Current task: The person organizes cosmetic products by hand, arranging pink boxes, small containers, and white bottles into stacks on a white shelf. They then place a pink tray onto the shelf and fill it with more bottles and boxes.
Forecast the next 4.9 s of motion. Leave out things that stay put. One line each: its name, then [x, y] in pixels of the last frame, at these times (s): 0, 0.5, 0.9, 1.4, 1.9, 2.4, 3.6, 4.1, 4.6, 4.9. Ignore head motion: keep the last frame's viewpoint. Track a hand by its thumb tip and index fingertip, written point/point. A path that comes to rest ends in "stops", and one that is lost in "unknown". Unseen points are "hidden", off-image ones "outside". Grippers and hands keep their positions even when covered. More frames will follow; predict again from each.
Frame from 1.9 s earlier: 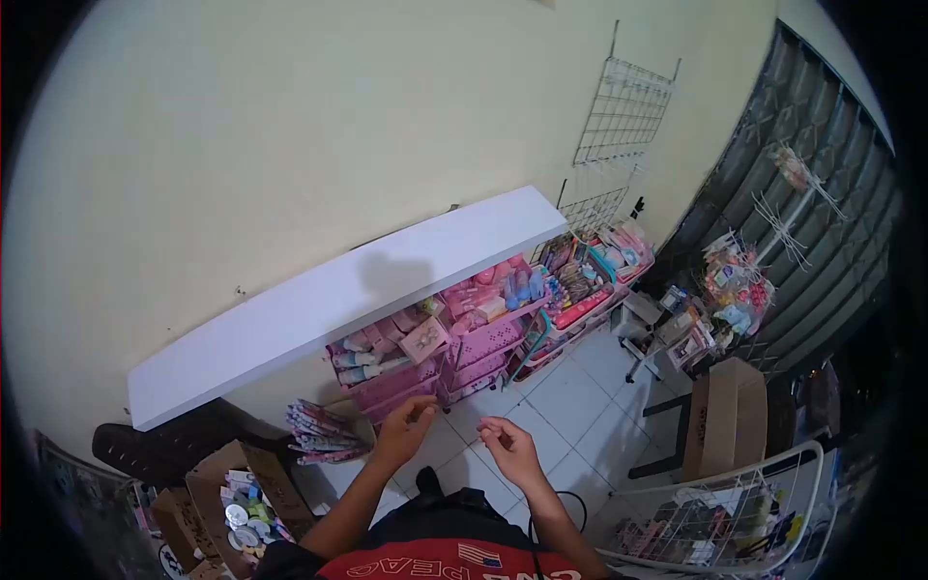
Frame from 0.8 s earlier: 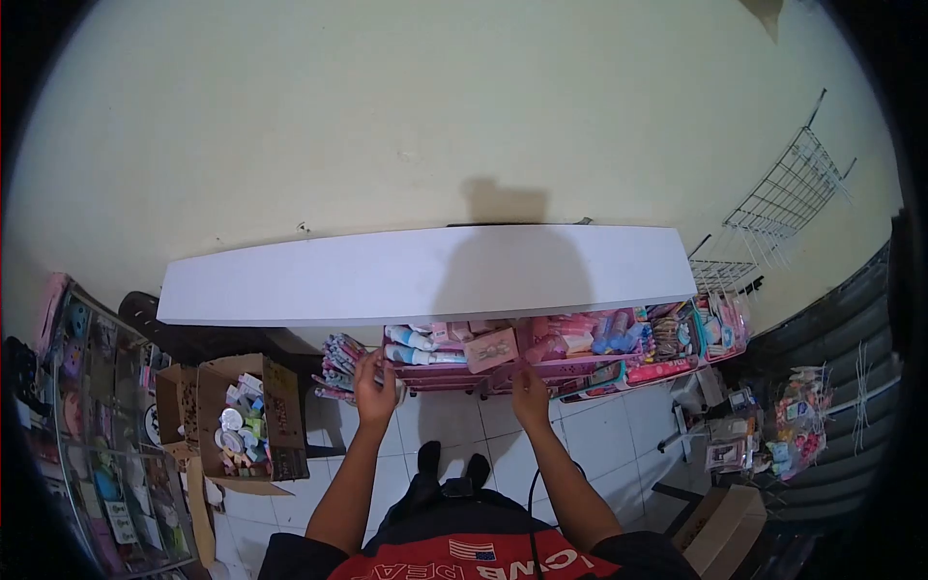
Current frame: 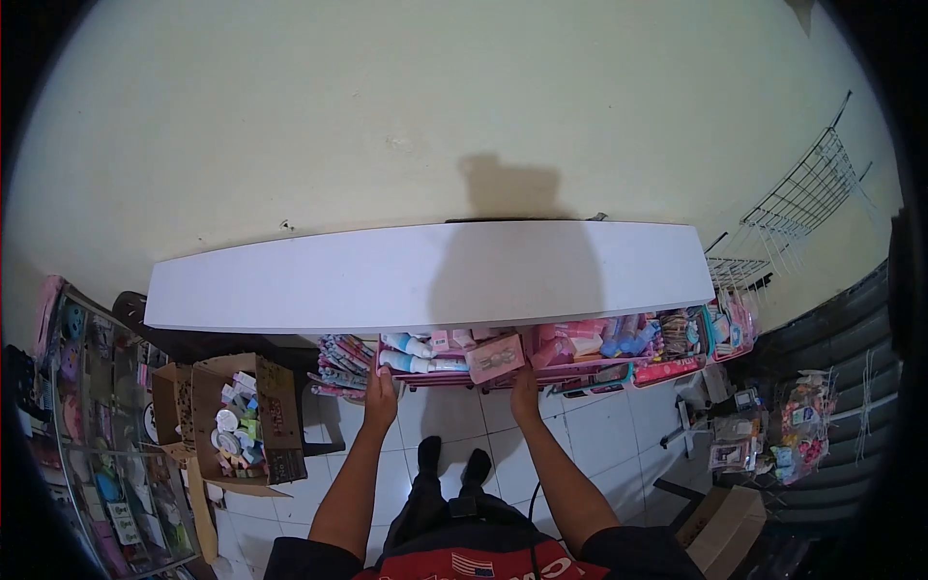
pink plastic basket trolley: [452, 362] [451, 379] [455, 415] [448, 435] stops
pink perfume box: hidden [416, 408] [416, 408] [416, 408] [416, 408] [412, 401] [382, 267] [393, 226] [391, 228] [386, 217]
pink box with white heart top: hidden [438, 417] [438, 417] [438, 417] [438, 417] [438, 417] [441, 419] [440, 417] [404, 313] [396, 259]
left hand: [382, 369]/[380, 356] [383, 411]/[381, 394] [389, 452]/[386, 432] [384, 475]/[379, 454] [379, 465]/[369, 448] [419, 403]/[398, 383] [366, 277]/[359, 241] [371, 225]/[371, 192] [370, 227]/[373, 196] [352, 238]/[356, 205]
right hand: [525, 365]/[513, 364] [526, 406]/[514, 397] [532, 439]/[523, 425] [527, 457]/[520, 438] [546, 439]/[539, 437] [477, 435]/[479, 428] [441, 446]/[450, 410] [443, 449]/[452, 413] [427, 345]/[422, 308] [418, 276]/[408, 245]

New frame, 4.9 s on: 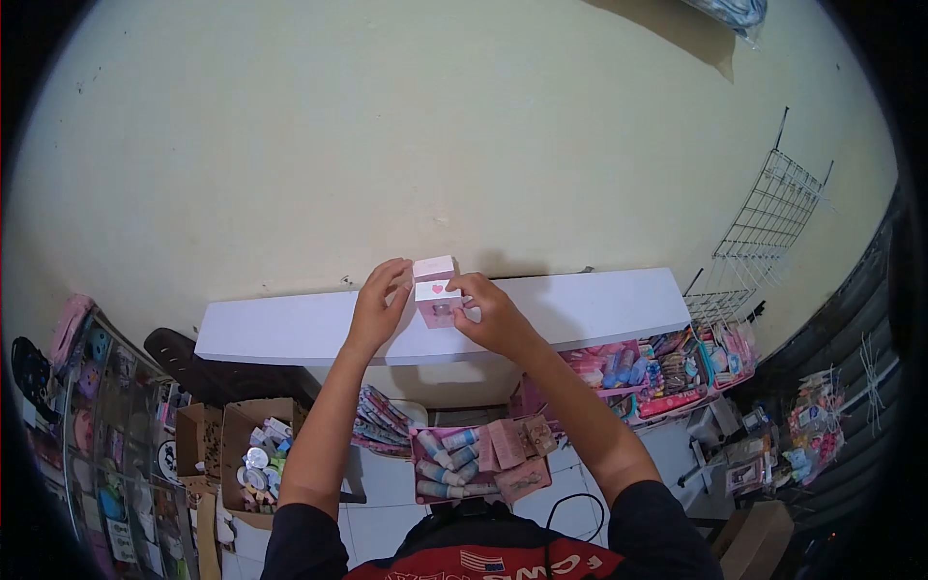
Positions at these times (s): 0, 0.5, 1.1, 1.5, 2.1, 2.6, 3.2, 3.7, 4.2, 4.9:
pink perfume box: [487, 448] [487, 448] [487, 448] [487, 448] [490, 439] [482, 439] [454, 417] [424, 345] [443, 317] [438, 298]
pink perfume box: [506, 442] [506, 442] [506, 442] [506, 442] [502, 435] [510, 429] [505, 416] [496, 358] [490, 338] [467, 328]
left hand: [408, 286]/[411, 263] [405, 328]/[403, 303] [440, 392]/[440, 373] [481, 442]/[481, 424] [494, 457]/[485, 436] [482, 451]/[469, 431] [453, 442]/[440, 413] [440, 368]/[407, 347] [462, 333]/[432, 325] [442, 328]/[416, 311]
right hand: [457, 310]/[451, 287] [468, 322]/[465, 294] [500, 397]/[499, 378] [501, 440]/[502, 417] [497, 445]/[494, 411] [507, 434]/[517, 404] [517, 417]/[524, 383] [509, 360]/[517, 322] [503, 345]/[510, 306] [483, 335]/[485, 305]

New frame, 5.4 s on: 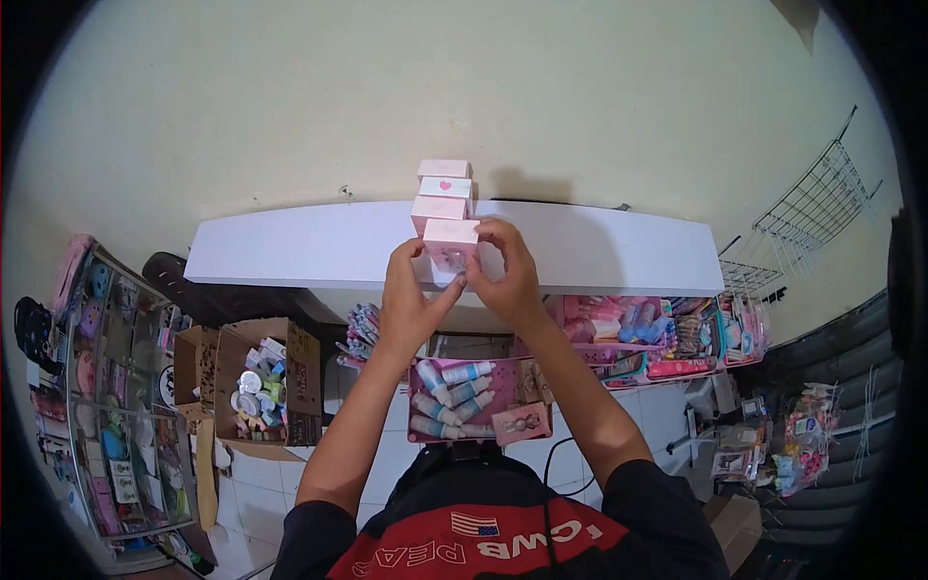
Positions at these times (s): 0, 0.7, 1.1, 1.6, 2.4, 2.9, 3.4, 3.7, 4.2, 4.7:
pink perfume box: [451, 246] [447, 265] [443, 232] [446, 232] [443, 246] [441, 232] [433, 234] [433, 236] [430, 231] [423, 235]
left hand: [457, 279]/[422, 241] [454, 281]/[409, 241] [446, 252]/[415, 224] [452, 255]/[412, 219] [451, 261]/[413, 223] [440, 248]/[413, 219] [436, 251]/[409, 218] [436, 253]/[407, 217] [434, 256]/[399, 223] [433, 260]/[395, 246]
right hand: [470, 258]/[479, 227] [522, 336]/[530, 310] [523, 379]/[523, 357] [528, 436]/[519, 408] [518, 433]/[513, 404] [482, 323]/[480, 295] [464, 266]/[468, 240] [474, 268]/[477, 242] [509, 361]/[509, 342] [513, 428]/[508, 403]

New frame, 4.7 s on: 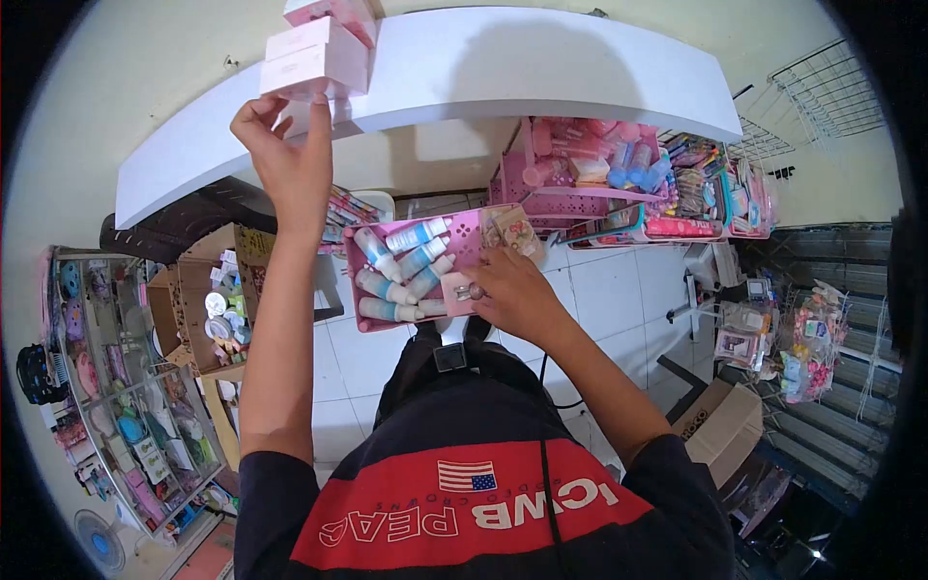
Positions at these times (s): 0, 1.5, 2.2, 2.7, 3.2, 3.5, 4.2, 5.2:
pink perfume box with bear picture: [467, 291] [468, 292] [474, 292] [472, 285] [434, 204] [415, 129] outside outside
left hand: [320, 99]/[269, 96] [301, 121]/[289, 94] [473, 311]/[474, 268] [468, 307]/[470, 262] [430, 228]/[409, 186] [413, 162]/[384, 107] [398, 135]/[385, 79] [482, 235]/[486, 208]
right hand: [480, 303]/[469, 270] [472, 288]/[463, 258] [493, 298]/[485, 266] [490, 291]/[499, 249] [453, 225]/[461, 186] [440, 152]/[449, 103] [435, 4]/outside [516, 221]/[519, 202]

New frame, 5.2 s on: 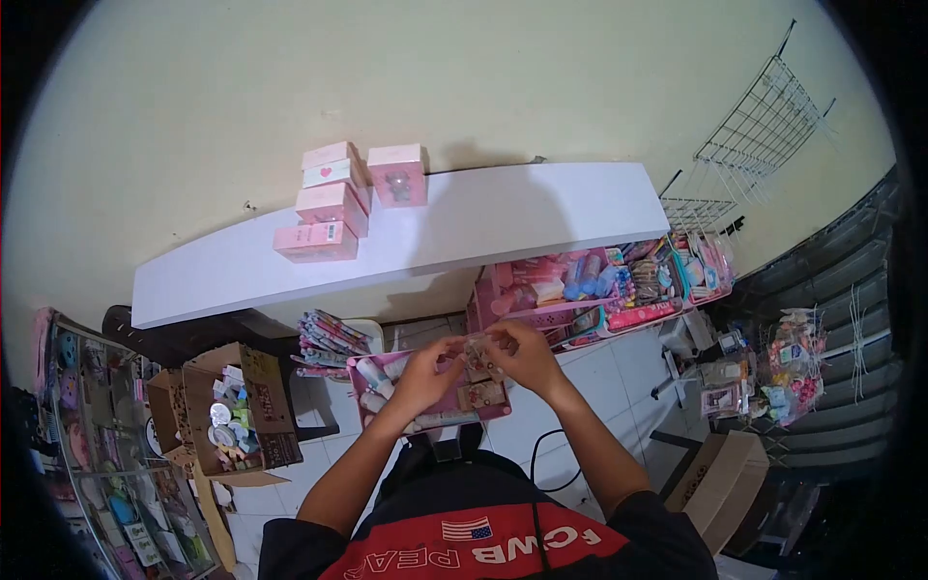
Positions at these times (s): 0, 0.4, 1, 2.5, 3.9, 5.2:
small brown printed box: [467, 357] [469, 350] [466, 350] [471, 173] [468, 202] [468, 202]
small brown printed box: [486, 349] [486, 346] [485, 347] [504, 168] [506, 203] [506, 203]
small brown printed box: hidden hidden hidden [497, 364] [497, 364] [472, 348]
left hand: [462, 359]/[463, 338] [470, 357]/[462, 343] [467, 356]/[456, 339] [458, 184]/[453, 154] [488, 273]/[488, 249] [470, 410]/[469, 383]
right hand: [487, 346]/[489, 330] [486, 364]/[495, 342] [483, 362]/[493, 339] [514, 174]/[518, 145] [513, 266]/[513, 239] [463, 366]/[471, 341]

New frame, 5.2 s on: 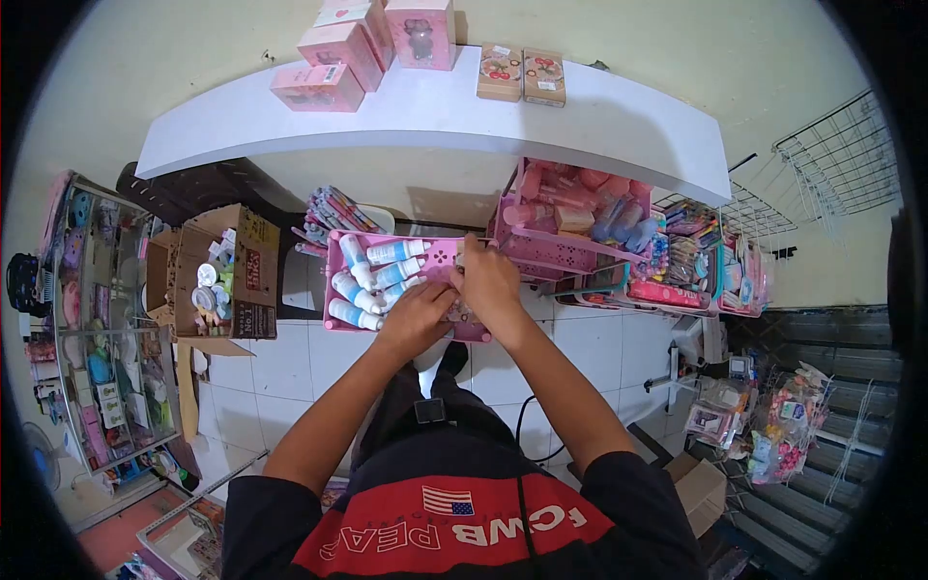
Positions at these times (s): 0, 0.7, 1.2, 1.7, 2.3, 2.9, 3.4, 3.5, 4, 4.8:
small brown printed box: [461, 318] [437, 297] [495, 80] [499, 65] stops
small brown printed box: [470, 255] [486, 234] [559, 78] [544, 64] [550, 69] stops
small brown printed box: hidden hidden [464, 311] [464, 311] [464, 311] [464, 311] [457, 313] [457, 314] [445, 311] [474, 90]
small brown printed box: hidden hidden [473, 267] [473, 267] [473, 267] [466, 265] [467, 259] [469, 258] [469, 255] [561, 92]
left hand: [447, 326]/[455, 295] [422, 322]/[422, 291] [499, 107]/[479, 75] [512, 83]/[485, 59] [461, 215]/[449, 196] [455, 318]/[449, 289] [454, 318]/[447, 289] [454, 319]/[447, 290] [440, 324]/[440, 304] [482, 103]/[454, 89]
right hand: [454, 272]/[472, 247] [477, 259]/[495, 228] [548, 87]/[569, 64] [529, 70]/[552, 55] [524, 194]/[539, 176] [466, 275]/[478, 265] [451, 267]/[469, 260] [451, 270]/[468, 259] [461, 276]/[478, 250] [551, 112]/[575, 86]

